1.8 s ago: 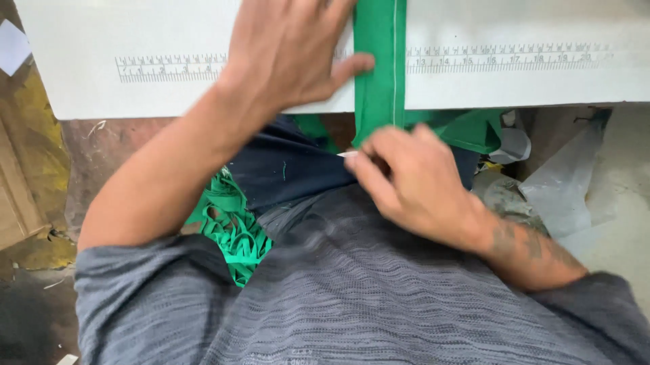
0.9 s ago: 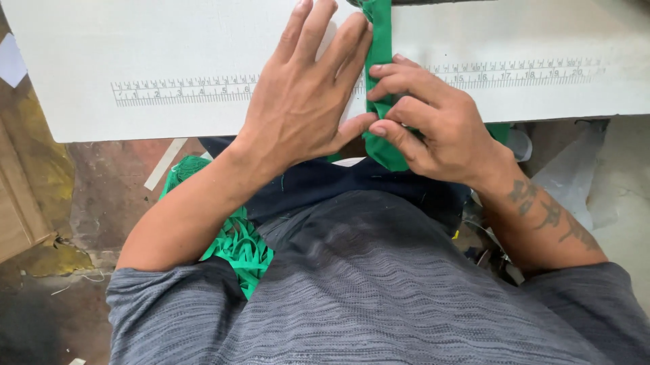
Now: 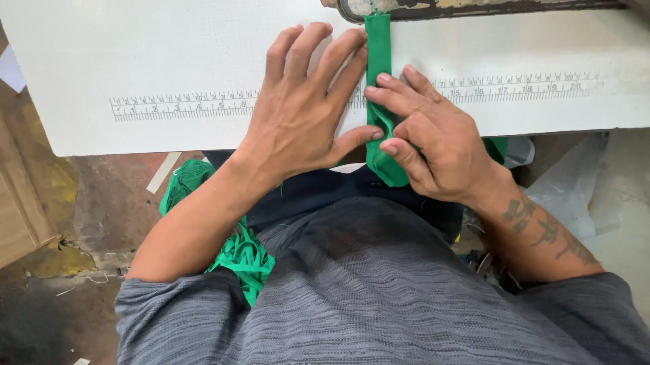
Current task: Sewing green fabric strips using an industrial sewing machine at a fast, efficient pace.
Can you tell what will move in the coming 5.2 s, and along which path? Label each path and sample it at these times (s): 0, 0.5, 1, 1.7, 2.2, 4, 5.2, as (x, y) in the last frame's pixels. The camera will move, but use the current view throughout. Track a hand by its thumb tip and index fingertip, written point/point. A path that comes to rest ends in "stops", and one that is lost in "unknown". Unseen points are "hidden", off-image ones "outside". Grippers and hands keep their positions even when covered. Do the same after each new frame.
green fabric strip: (380, 106) (377, 106) (378, 101) (378, 92) (398, 69) (422, 82) (406, 132)
left hand: (387, 133)/(360, 48) (384, 137)/(367, 36) (391, 133)/(372, 47) (386, 135)/(375, 60) (405, 87)/(395, 2) (414, 39)/outside (393, 175)/(399, 164)
right hand: (387, 146)/(394, 140) (383, 137)/(387, 133) (396, 106)/(391, 70) (365, 95)/(368, 42) (390, 46)/outside unknown

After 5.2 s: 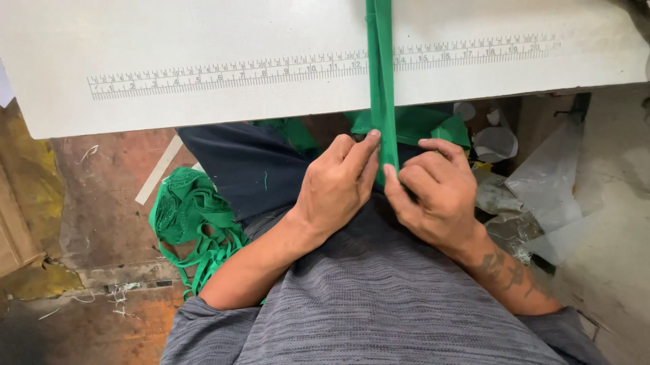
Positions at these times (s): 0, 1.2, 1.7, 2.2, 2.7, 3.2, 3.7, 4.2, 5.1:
green fabric strip: (382, 101) (382, 81) (383, 76) (384, 44) (383, 16) (379, 22) (379, 90) (345, 103) (384, 96)
left hand: (373, 146)/(378, 134) (353, 95)/(355, 81) (370, 94)/(375, 69) (361, 111)/(377, 78) (355, 46)/(373, 16) (353, 5)/outside (360, 135)/(372, 126) (304, 116)/(318, 119) (375, 150)/(380, 137)
right hand: (384, 167)/(402, 182) (366, 106)/(376, 29) (378, 88)/(379, 28) (379, 95)/(375, 42) (374, 46)/outside outside (399, 140)/(412, 133) (358, 125)/(363, 126) (385, 154)/(401, 171)

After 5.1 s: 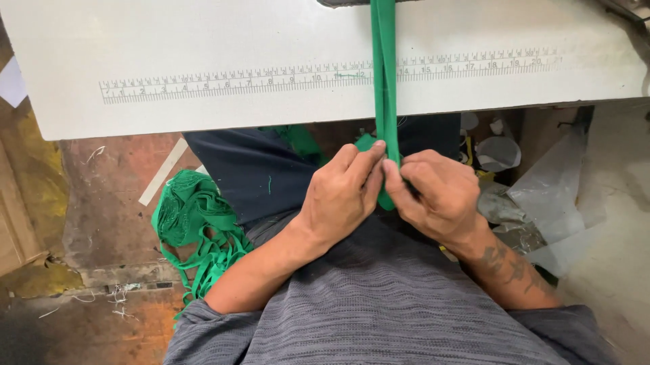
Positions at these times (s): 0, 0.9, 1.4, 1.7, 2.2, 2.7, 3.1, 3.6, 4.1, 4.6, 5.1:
green fabric strip: (386, 106) (385, 77) (386, 76) (385, 43) (388, 16) (382, 37) (382, 82) (389, 116) (385, 99) (382, 103) (382, 105)
left hand: (376, 159)/(382, 147) (376, 146)/(376, 145) (370, 99)/(379, 70) (368, 110)/(378, 75) (372, 56)/(381, 10) (372, 48)/outside (365, 148)/(357, 136) (372, 163)/(375, 150) (374, 160)/(380, 146) outside (377, 126)/(374, 98)
right hand: (386, 164)/(402, 181) (380, 93)/(372, 41) (384, 96)/(373, 51) (385, 100)/(378, 54) (389, 45)/outside (408, 38)/(403, 1) (391, 148)/(397, 138) (395, 168)/(409, 183) (386, 175)/(401, 188) (395, 178)/(408, 187) (396, 179)/(408, 181)

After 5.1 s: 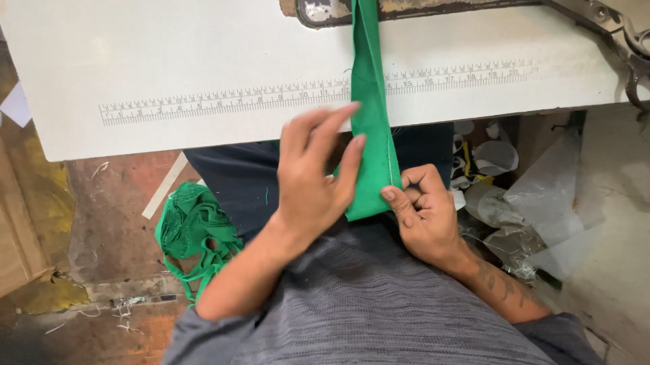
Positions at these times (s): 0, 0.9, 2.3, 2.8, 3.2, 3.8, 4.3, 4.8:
green fabric strip: (371, 117) (369, 121) (372, 99) (370, 90) (372, 82) (374, 78) (372, 58) (370, 44)
left hand: (364, 139)/(359, 112) (364, 171)/(367, 154) (364, 163)/(360, 173) (363, 168)/(361, 168) (338, 94)/(349, 77) (358, 114)/(367, 94) (350, 132)/(367, 105) (344, 75)/(363, 53)
right hand: (387, 188)/(400, 190) (384, 190)/(399, 188) (372, 80)/(375, 16) (356, 108)/(352, 46) (387, 84)/(388, 23) (373, 95)/(365, 44) (366, 114)/(362, 59) (360, 76)/(356, 14)

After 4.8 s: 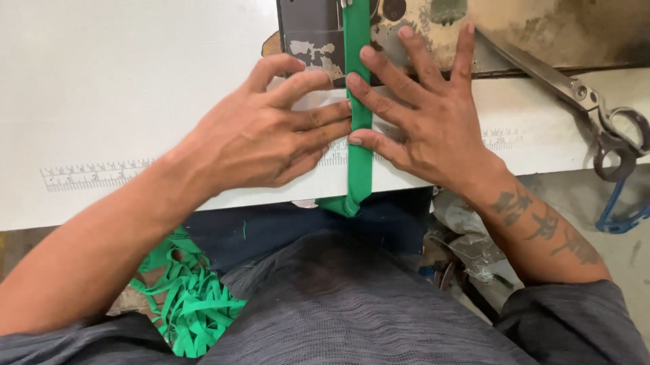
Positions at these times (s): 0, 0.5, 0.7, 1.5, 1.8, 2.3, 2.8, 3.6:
green fabric strip: (360, 114) (359, 117) (360, 136) (362, 190) (360, 182) (361, 170) (358, 160) (361, 113)
left hand: (333, 148)/(353, 125) (335, 100)/(350, 75) (334, 164)/(349, 127) (349, 235)/(341, 217) (351, 228)/(356, 217) (353, 225)/(349, 227) (346, 225)/(340, 217) (351, 171)/(357, 122)
right hand: (347, 139)/(345, 81) (356, 87)/(352, 30) (356, 156)/(384, 116) (376, 234)/(391, 233) (364, 239)/(376, 238) (352, 176)/(355, 125) (352, 183)/(348, 148) (351, 141)/(351, 96)

